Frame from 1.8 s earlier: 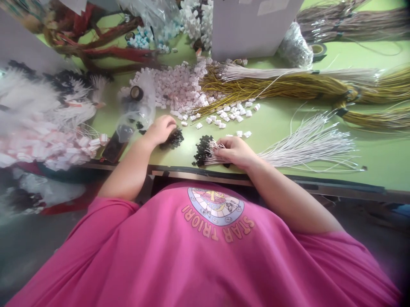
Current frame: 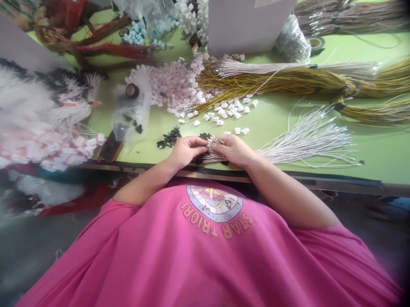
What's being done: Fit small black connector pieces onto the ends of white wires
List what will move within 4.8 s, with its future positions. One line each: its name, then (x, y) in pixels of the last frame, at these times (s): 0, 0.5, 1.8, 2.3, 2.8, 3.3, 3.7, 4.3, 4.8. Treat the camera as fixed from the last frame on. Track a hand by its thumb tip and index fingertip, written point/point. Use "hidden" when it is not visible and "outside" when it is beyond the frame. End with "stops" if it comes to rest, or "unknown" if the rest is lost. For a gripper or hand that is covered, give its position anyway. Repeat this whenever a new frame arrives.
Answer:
left hand: (210, 150)/(207, 145) (209, 150)/(209, 147) (199, 139)/(202, 141) (210, 149)/(207, 145) (211, 149)/(208, 145) (213, 152)/(207, 146) (213, 152)/(211, 148) (172, 131)/(176, 128) (171, 131)/(171, 129)

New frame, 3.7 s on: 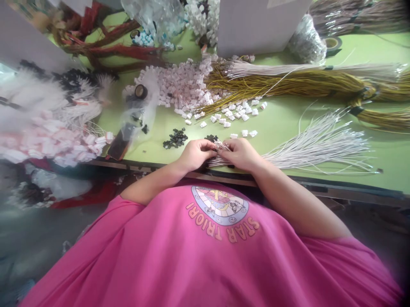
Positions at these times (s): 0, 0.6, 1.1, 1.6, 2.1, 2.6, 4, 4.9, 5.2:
left hand: (219, 154)/(217, 150) (178, 131)/(183, 129) (178, 132)/(177, 129) (212, 147)/(213, 146) (212, 149)/(213, 147) (214, 152)/(215, 150) (214, 150)/(213, 146) (216, 151)/(215, 147) (217, 153)/(218, 151)
right hand: (219, 151)/(226, 156) (217, 150)/(218, 152) (218, 150)/(221, 154) stops

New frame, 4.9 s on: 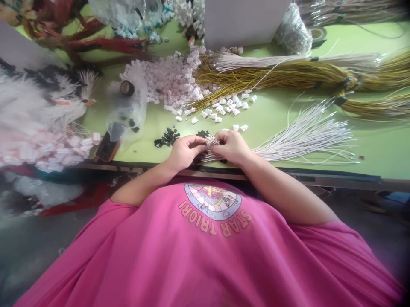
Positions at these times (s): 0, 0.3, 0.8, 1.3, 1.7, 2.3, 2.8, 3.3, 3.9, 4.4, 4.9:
left hand: (207, 148)/(207, 143) (209, 149)/(209, 147) (206, 151)/(208, 150) (177, 126)/(173, 127) (195, 139)/(199, 139) (202, 146)/(201, 142) (204, 148)/(205, 143) (206, 149)/(208, 147) (169, 130)/(169, 130) (205, 149)/(204, 145) (206, 151)/(203, 147)
right hand: (213, 148)/(217, 149) (211, 149)/(215, 150) (209, 149)/(218, 152) (209, 147)/(210, 147) (209, 148)/(212, 151) (208, 149)/(208, 150) (210, 147)/(212, 149) (209, 147)/(212, 151) (211, 149)/(211, 150) (213, 150)/(214, 151) (211, 152)/(210, 154)

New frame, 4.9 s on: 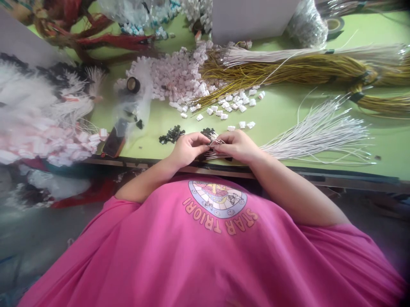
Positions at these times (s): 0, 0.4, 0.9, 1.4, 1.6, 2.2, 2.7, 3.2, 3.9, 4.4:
left hand: (211, 148)/(208, 144) (210, 148)/(208, 144) (210, 148)/(210, 144) (205, 147)/(207, 143) (182, 128)/(184, 120) (182, 124)/(184, 125) (209, 136)/(210, 138) (209, 143)/(211, 142) (182, 127)/(179, 125) (198, 136)/(200, 133)
right hand: (217, 149)/(215, 151) (218, 148)/(218, 150) (214, 146)/(219, 152) (214, 143)/(217, 146) (216, 142)/(217, 143) (215, 143)/(221, 148) (213, 142)/(223, 149) (214, 144)/(222, 150) (217, 143)/(215, 142) (216, 143)/(218, 147)

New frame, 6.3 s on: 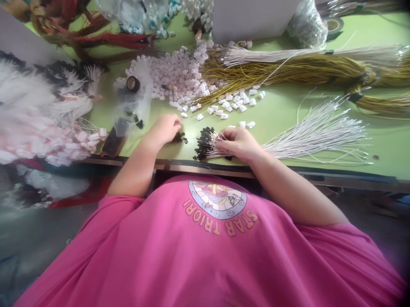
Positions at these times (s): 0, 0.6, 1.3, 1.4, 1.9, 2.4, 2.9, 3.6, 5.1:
left hand: (182, 129)/(181, 127) (210, 142)/(209, 138) (213, 142)/(212, 139) (213, 142)/(211, 139) (213, 146)/(214, 146) (169, 129)/(171, 125) (167, 129)/(169, 125) (213, 142)/(206, 139) (212, 147)/(214, 146)

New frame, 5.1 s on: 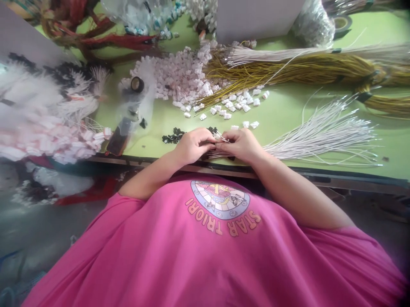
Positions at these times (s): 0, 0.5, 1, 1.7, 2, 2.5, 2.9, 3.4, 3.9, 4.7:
small black connector: hidden (169, 136) (185, 136) hidden hidden hidden hidden hidden hidden hidden
left hand: (215, 146)/(217, 146) (167, 138)/(171, 134) (183, 134)/(183, 132) (215, 142)/(216, 139) (215, 141)/(218, 138) (215, 144)/(217, 139) (217, 146)/(218, 144) (215, 146)/(217, 143) (163, 136)/(167, 133) (188, 137)/(187, 131)
right hand: (216, 145)/(221, 147) (221, 143)/(217, 139) (224, 144)/(221, 143) (220, 145)/(222, 145) (220, 146)/(221, 146) (221, 145)/(220, 146) (219, 146)/(221, 148) (218, 146)/(222, 150) (220, 146)/(219, 144) (217, 146)/(220, 149)

